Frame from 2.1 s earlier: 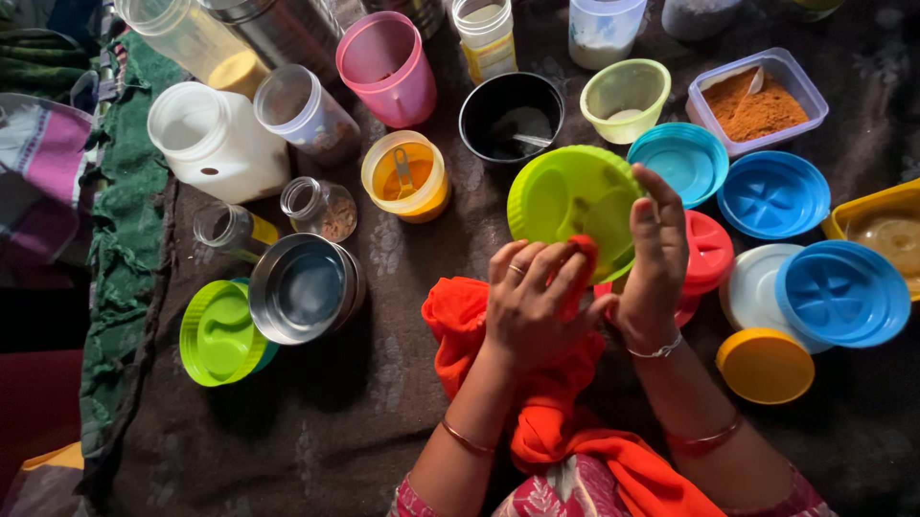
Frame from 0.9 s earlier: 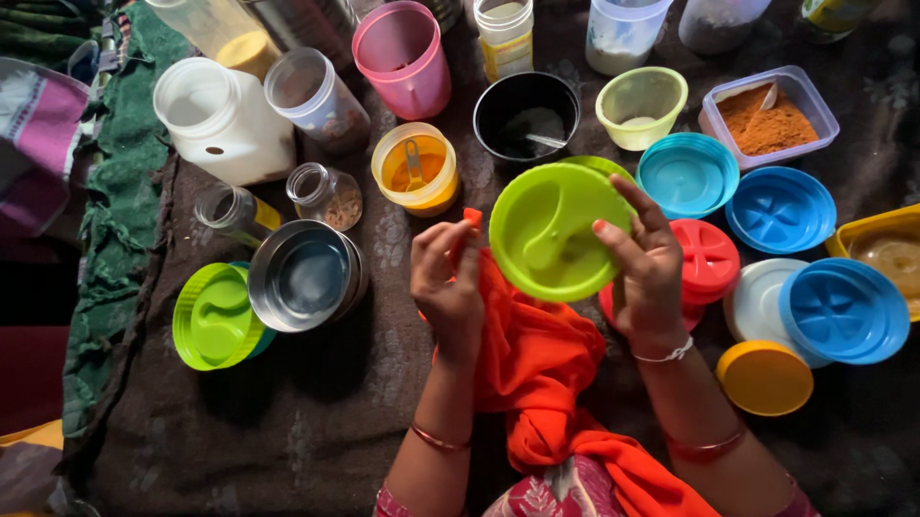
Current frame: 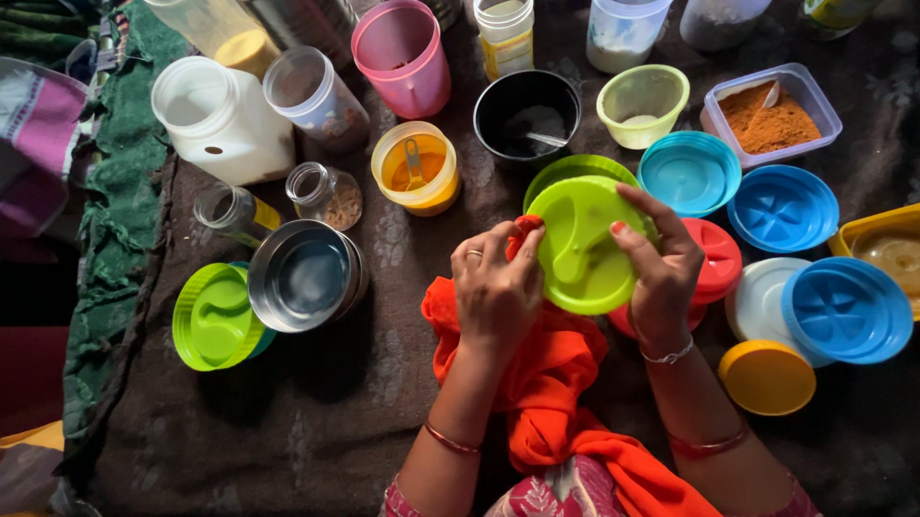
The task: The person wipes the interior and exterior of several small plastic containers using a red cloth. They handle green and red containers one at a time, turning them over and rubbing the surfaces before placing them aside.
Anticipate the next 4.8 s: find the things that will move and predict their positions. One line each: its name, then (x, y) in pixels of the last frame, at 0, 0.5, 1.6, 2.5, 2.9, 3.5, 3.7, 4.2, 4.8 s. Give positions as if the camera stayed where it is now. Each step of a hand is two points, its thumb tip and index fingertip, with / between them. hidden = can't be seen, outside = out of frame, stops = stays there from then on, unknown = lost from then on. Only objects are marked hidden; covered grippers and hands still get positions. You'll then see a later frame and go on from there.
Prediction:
lime green plastic lid: (589, 244) (581, 262) (586, 262) (586, 256) (588, 255) (620, 235) (621, 232) (607, 232) (579, 252)
left hand: (535, 262)/(538, 228) (537, 257)/(543, 224) (540, 261)/(552, 226) (544, 269)/(558, 235) (543, 267)/(563, 241) (553, 272)/(568, 251) (568, 289)/(576, 270) (631, 313)/(598, 260) (636, 335)/(611, 266)
right hand: (621, 229)/(622, 190) (601, 243)/(594, 205) (608, 235)/(598, 204) (619, 228)/(611, 196) (624, 226)/(617, 194) (679, 226)/(690, 186) (686, 226)/(694, 186) (679, 227)/(667, 190) (642, 229)/(622, 201)

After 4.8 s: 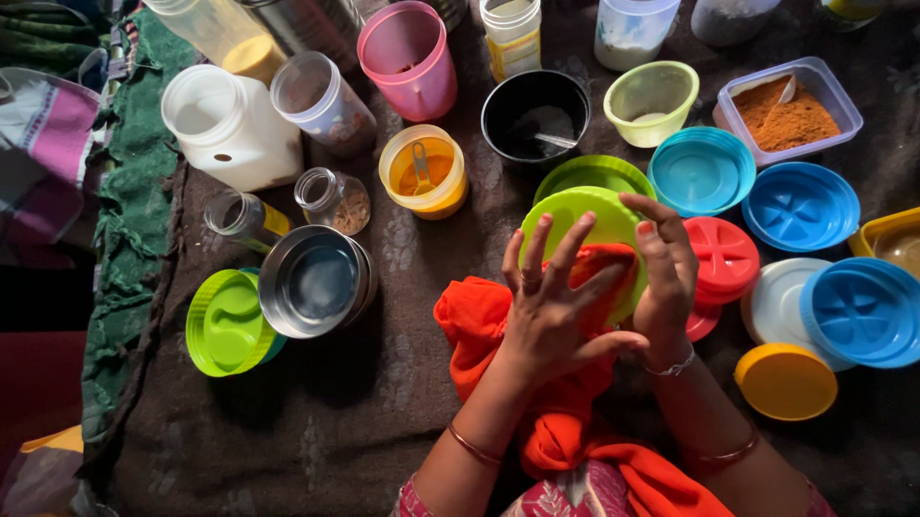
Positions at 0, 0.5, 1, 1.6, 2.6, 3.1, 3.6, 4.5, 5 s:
lime green plastic lid: (586, 254) (635, 233) (614, 246) (615, 239) (604, 252) (585, 270) (607, 249) (564, 270) (631, 223)
red cloth: (552, 379) (551, 377) (548, 361) (551, 362) (549, 347) (549, 359) (540, 375) (543, 379) (543, 370)
left hand: (647, 338)/(620, 268) (626, 307)/(617, 291) (562, 259)/(556, 243) (572, 268)/(565, 249) (537, 239)/(532, 226) (541, 235)/(532, 221) (597, 282)/(608, 263) (613, 292)/(616, 274) (610, 311)/(630, 291)
right hand: (651, 230)/(630, 202) (718, 213)/(736, 169) (668, 227)/(669, 196) (665, 225)/(674, 198) (620, 258)/(651, 183) (620, 234)/(586, 247) (681, 211)/(641, 213) (624, 237)/(586, 248) (732, 204)/(685, 194)

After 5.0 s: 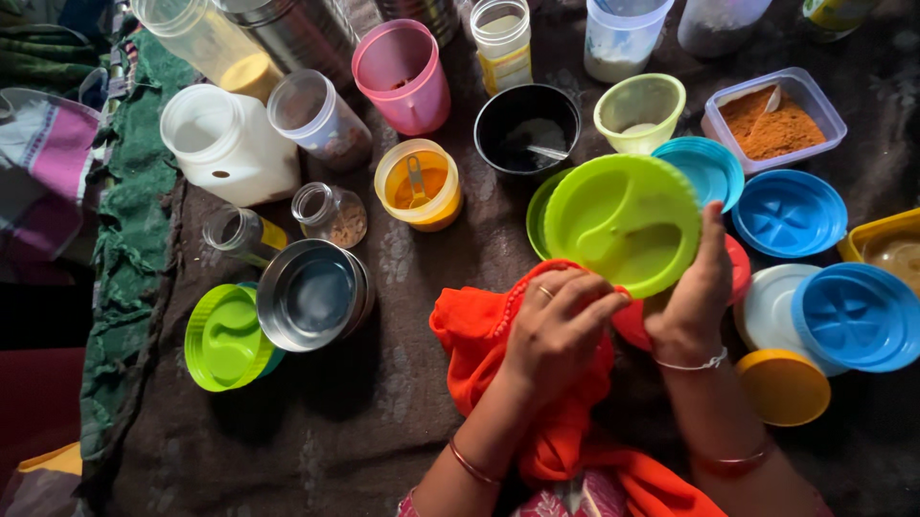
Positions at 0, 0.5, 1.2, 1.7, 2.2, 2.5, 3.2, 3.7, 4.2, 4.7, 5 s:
lime green plastic lid: (622, 227) (611, 239) (597, 252) (628, 234) (624, 227) (588, 228) (312, 304) (357, 262) (349, 266) (276, 301) (284, 297)
lime green plastic lid: (543, 213) (543, 213) (543, 213) (543, 213) (543, 213) (543, 213) (543, 213) (543, 213) (575, 242) (541, 250) (558, 261)
red cloth: (538, 373) (540, 369) (546, 372) (543, 369) (545, 366) (544, 374) (508, 378) (510, 376) (502, 377) (494, 381) (512, 375)
left hand: (603, 314)/(622, 294) (551, 269)/(552, 252) (564, 283)/(561, 264) (566, 299)/(571, 293) (541, 278)/(565, 269) (537, 299)/(543, 270) (363, 326)/(351, 306) (394, 308)/(384, 287) (382, 322)/(383, 313) (347, 326)/(334, 316) (426, 324)/(414, 326)
right hand: (721, 207)/(674, 198) (700, 208)/(665, 205) (663, 234)/(639, 250) (727, 217)/(689, 207) (711, 201)/(663, 183) (672, 208)/(636, 196) (559, 270)/(552, 245) (543, 291)/(544, 260) (550, 288)/(551, 272) (552, 273)/(554, 266) (632, 226)/(620, 220)

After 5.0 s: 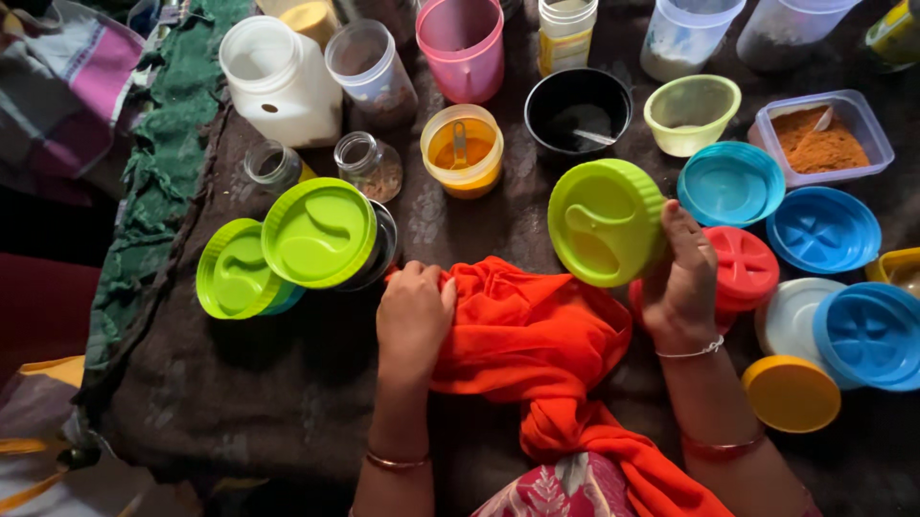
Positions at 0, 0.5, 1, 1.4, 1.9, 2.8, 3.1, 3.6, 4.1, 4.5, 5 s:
red cloth: (529, 342) (545, 327) (569, 335) stops
left hand: (452, 281)/(439, 281) (514, 229)/(515, 214) (604, 248)/(597, 223) (617, 268)/(616, 225) (628, 262)/(578, 224) (632, 268)/(599, 200) (623, 259)/(562, 204) (613, 258)/(571, 200) (613, 274)/(609, 233) (623, 260)/(575, 223) (635, 288)/(613, 230)
right hand: (674, 209)/(663, 202) (683, 210)/(675, 202) (670, 212)/(655, 210) (674, 214)/(658, 210) (670, 212)/(650, 217) (669, 210)/(643, 211) (667, 210)/(641, 213) (669, 210)/(639, 216) (663, 214)/(638, 219) (665, 213)/(637, 218) (662, 218)/(633, 227)

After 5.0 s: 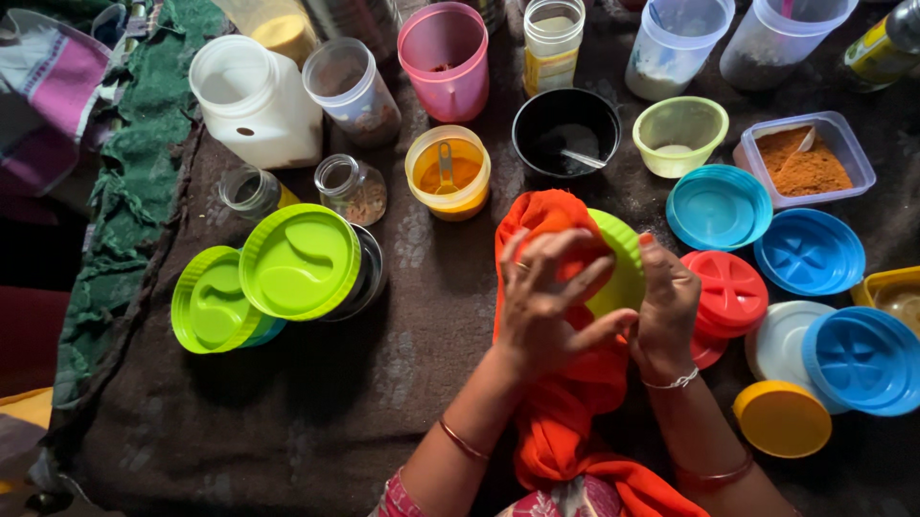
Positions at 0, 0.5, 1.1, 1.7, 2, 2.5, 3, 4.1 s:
lime green plastic lid: (608, 267) (602, 266) (611, 260) (607, 261) (612, 260) (620, 256) (630, 254) (613, 255)
left hand: (630, 319)/(607, 261) (605, 285)/(569, 220) (603, 297)/(561, 237) (594, 287)/(561, 237) (583, 283)/(562, 251) (626, 321)/(595, 277) (623, 335)/(621, 297) (590, 271)/(573, 237)
right hand: (654, 245)/(625, 252) (660, 238)/(633, 238) (676, 230)/(644, 224) (671, 233)/(638, 223) (679, 233)/(647, 224) (688, 237)/(650, 223) (692, 236)/(661, 222) (665, 236)/(634, 227)

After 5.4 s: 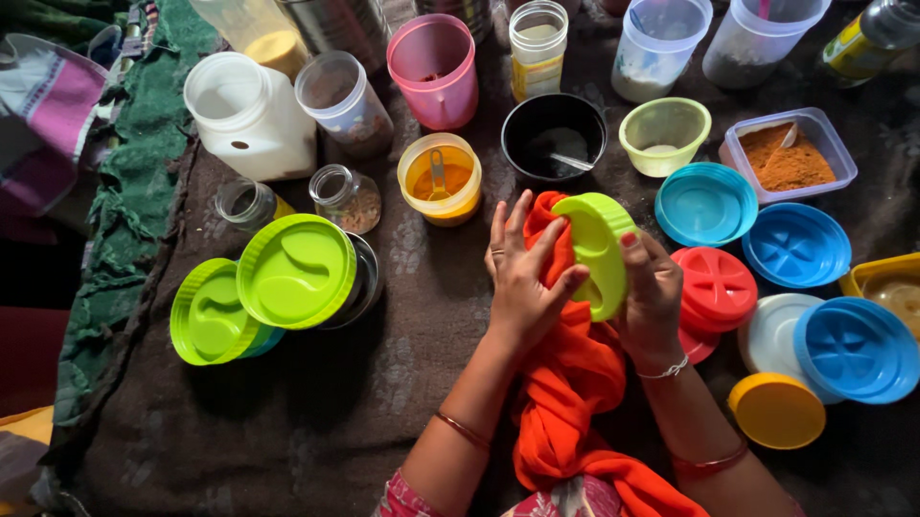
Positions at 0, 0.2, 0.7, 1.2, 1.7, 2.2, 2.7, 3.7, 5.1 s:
lime green plastic lid: (594, 256) (601, 257) (598, 257) (602, 255) (618, 248) (611, 247) (613, 254) (622, 243) (605, 261)
red cloth: (569, 362) (572, 363) (569, 362) (569, 362) (573, 373) (573, 374) (568, 368) (581, 384) (577, 391)
left hand: (589, 271)/(562, 223) (602, 297)/(585, 229) (586, 277)/(579, 252) (592, 283)/(559, 245) (620, 325)/(595, 268) (611, 307)/(583, 299) (595, 283)/(564, 238) (604, 303)/(601, 289) (599, 292)/(603, 261)
right hand: (636, 236)/(604, 234) (629, 239)/(600, 237) (639, 239)/(605, 237) (661, 234)/(628, 221) (677, 230)/(641, 214) (667, 234)/(631, 221) (678, 228)/(633, 218) (710, 231)/(660, 216) (671, 232)/(628, 223)

